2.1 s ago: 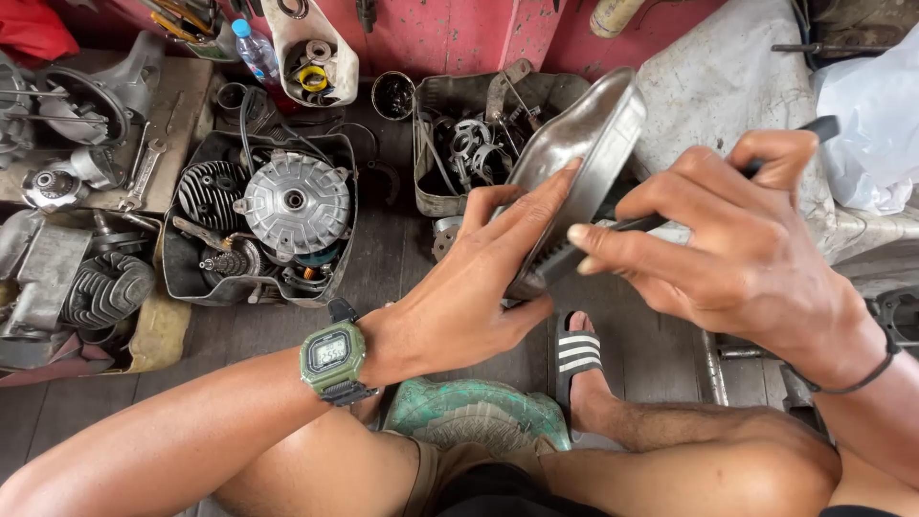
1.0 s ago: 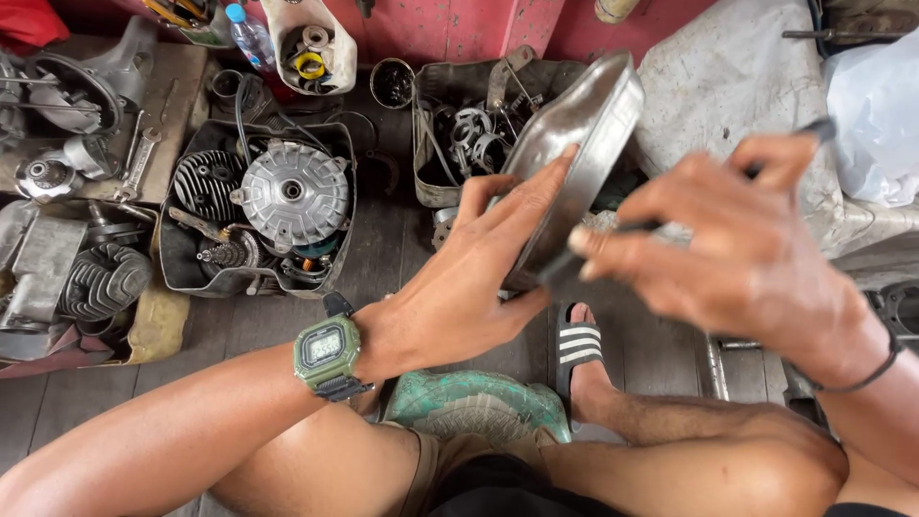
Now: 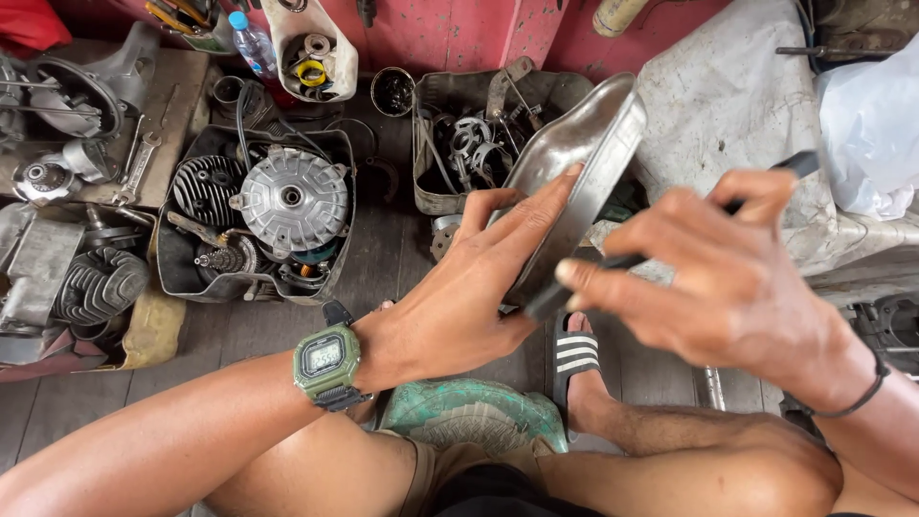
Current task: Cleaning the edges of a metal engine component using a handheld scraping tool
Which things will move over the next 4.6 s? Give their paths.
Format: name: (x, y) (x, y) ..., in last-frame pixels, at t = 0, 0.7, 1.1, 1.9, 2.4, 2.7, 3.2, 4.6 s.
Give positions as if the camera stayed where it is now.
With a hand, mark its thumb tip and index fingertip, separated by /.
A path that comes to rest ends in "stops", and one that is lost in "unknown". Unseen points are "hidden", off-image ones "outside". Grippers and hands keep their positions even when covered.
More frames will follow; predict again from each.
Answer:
left hand: (558, 292)/(574, 171) (546, 285)/(550, 156) (522, 285)/(543, 157) (504, 287)/(542, 155) (513, 280)/(534, 153) (510, 278)/(529, 155) (504, 271)/(523, 146) (478, 269)/(480, 146)
right hand: (586, 263)/(560, 270) (558, 248)/(546, 244) (554, 256)/(534, 253) (548, 283)/(529, 251) (562, 222)/(545, 222) (558, 222)/(537, 220) (558, 231)/(513, 231) (506, 211)/(480, 210)

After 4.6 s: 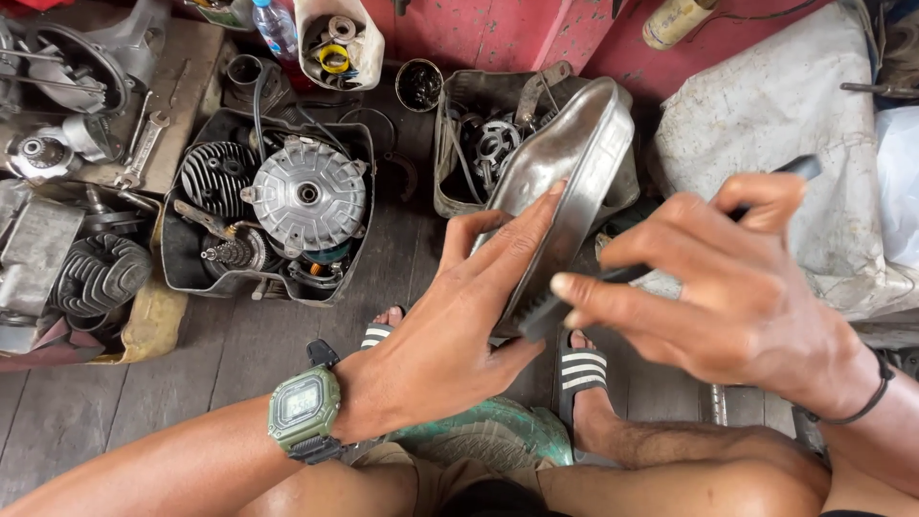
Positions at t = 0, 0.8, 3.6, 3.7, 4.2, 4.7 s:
left hand: (533, 325)/(555, 199) (544, 324)/(554, 194) (523, 317)/(555, 178) (532, 315)/(554, 178) (541, 301)/(562, 167) (557, 303)/(568, 173)
right hand: (586, 283)/(557, 280) (594, 278)/(547, 279) (594, 65)/(644, 49) (583, 171)/(646, 126) (566, 252)/(629, 219) (562, 310)/(610, 271)

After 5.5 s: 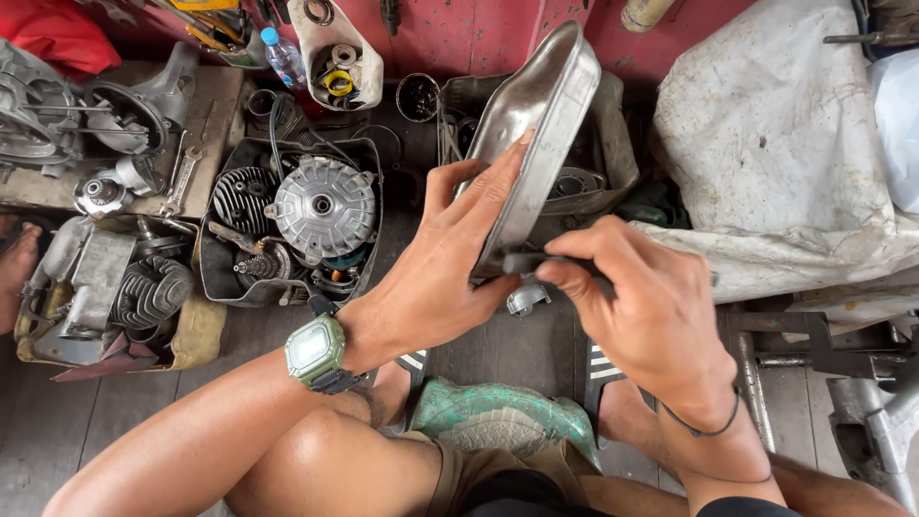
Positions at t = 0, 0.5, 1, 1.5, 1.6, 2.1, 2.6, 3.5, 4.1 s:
left hand: (511, 271)/(527, 146) (486, 274)/(537, 158) (507, 274)/(540, 163) (499, 288)/(542, 167) (506, 282)/(541, 167) (498, 291)/(542, 167) (503, 294)/(539, 166) (492, 291)/(534, 172) (487, 285)/(526, 168)
right hand: (545, 270)/(557, 246) (553, 274)/(566, 264) (545, 284)/(559, 270) (563, 245)/(584, 240) (531, 286)/(543, 274) (540, 272)/(548, 257) (558, 245)/(577, 241) (552, 256)/(569, 251) (528, 283)/(544, 270)

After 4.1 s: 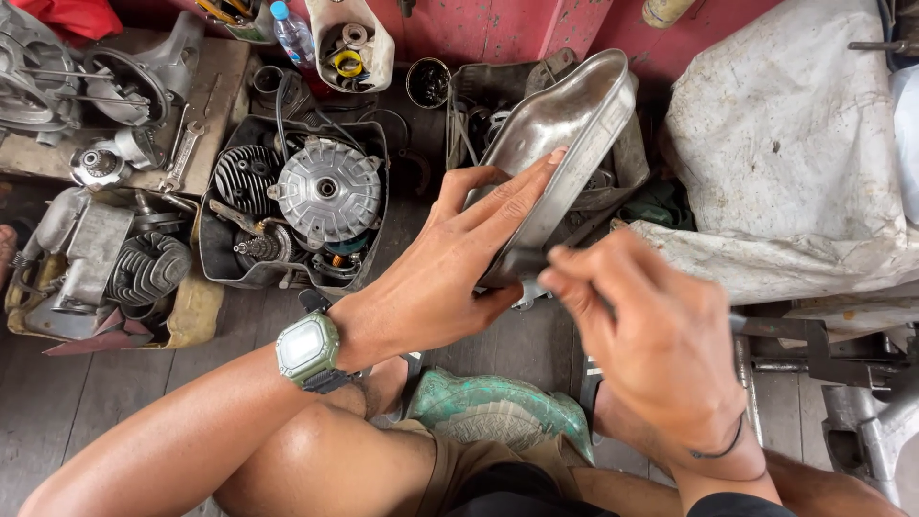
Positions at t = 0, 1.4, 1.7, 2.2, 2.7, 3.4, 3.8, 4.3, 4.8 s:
left hand: (502, 280)/(552, 162) (424, 264)/(430, 140) (403, 269)/(419, 138) (422, 251)/(422, 127) (416, 248)/(423, 131) (423, 248)/(425, 131) (425, 257)/(426, 129) (443, 266)/(443, 134) (482, 288)/(493, 151)
right hand: (548, 280)/(564, 268) (424, 263)/(429, 235) (413, 257)/(424, 235) (421, 251)/(432, 227) (428, 227)/(445, 213) (419, 248)/(437, 231) (424, 245)/(436, 227) (437, 259)/(455, 244) (472, 292)/(485, 270)

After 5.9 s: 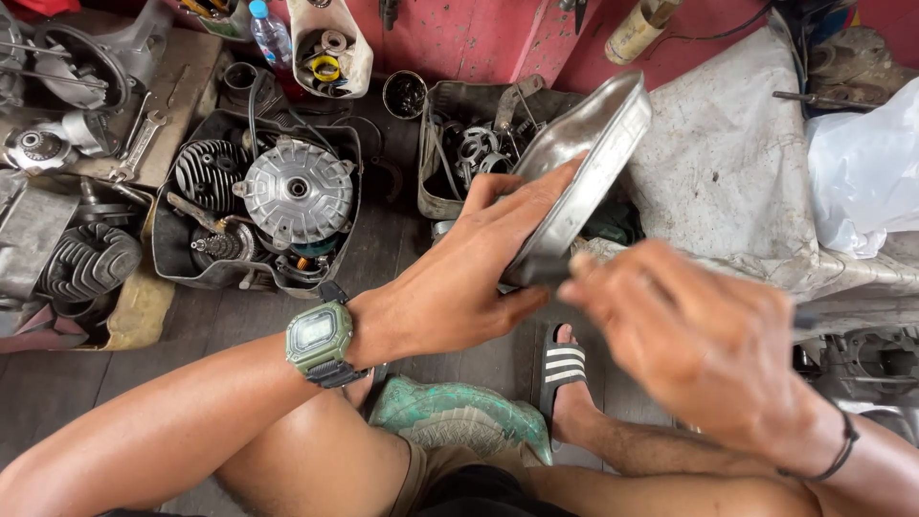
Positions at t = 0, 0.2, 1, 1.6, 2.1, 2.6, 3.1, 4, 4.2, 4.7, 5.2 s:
left hand: (541, 287)/(585, 170) (561, 301)/(595, 174) (569, 296)/(599, 184) (545, 303)/(614, 187) (544, 297)/(612, 183) (541, 301)/(606, 179) (539, 295)/(604, 176) (535, 297)/(599, 176) (541, 290)/(605, 180) (548, 300)/(608, 189) (546, 299)/(614, 191)
right hand: (552, 289)/(609, 302) (555, 311)/(574, 302) (573, 296)/(594, 298) (605, 273)/(637, 272) (606, 268)/(625, 273) (632, 232)/(676, 234) (629, 231)/(666, 237) (597, 264)/(632, 258) (583, 279)/(610, 273) (596, 249)/(624, 231) (605, 228)/(641, 228)

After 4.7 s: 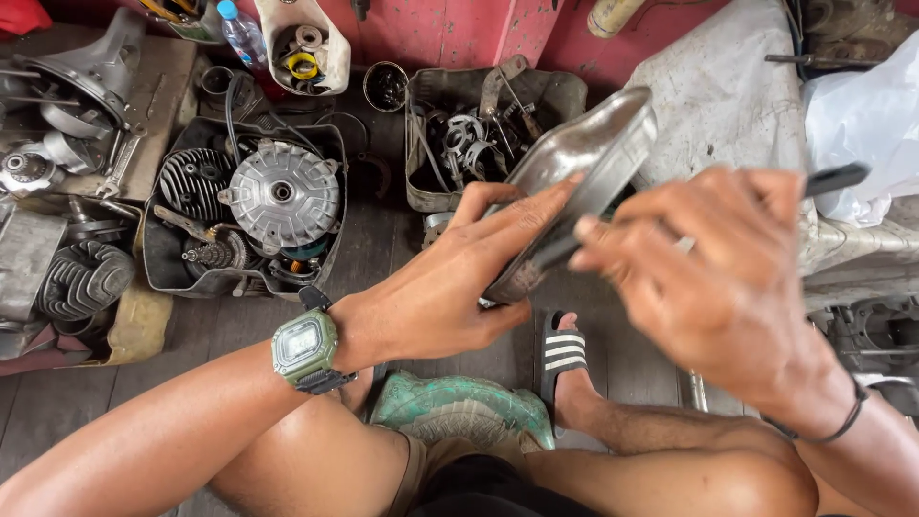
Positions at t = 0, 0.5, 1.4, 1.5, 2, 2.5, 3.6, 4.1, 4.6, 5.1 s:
left hand: (520, 301)/(571, 186) (518, 301)/(578, 187) (515, 303)/(566, 184) (517, 301)/(569, 191) (515, 306)/(572, 192) (496, 307)/(547, 181) (490, 300)/(486, 180) (496, 296)/(534, 175) (517, 288)/(562, 165) (523, 290)/(565, 170)
right hand: (562, 249)/(587, 230) (571, 227)/(606, 225) (567, 235)/(594, 220) (541, 271)/(549, 267) (579, 230)/(592, 226) (549, 253)/(558, 249) (471, 293)/(489, 275) (526, 269)/(540, 280) (559, 248)/(586, 246) (555, 284)/(593, 281)

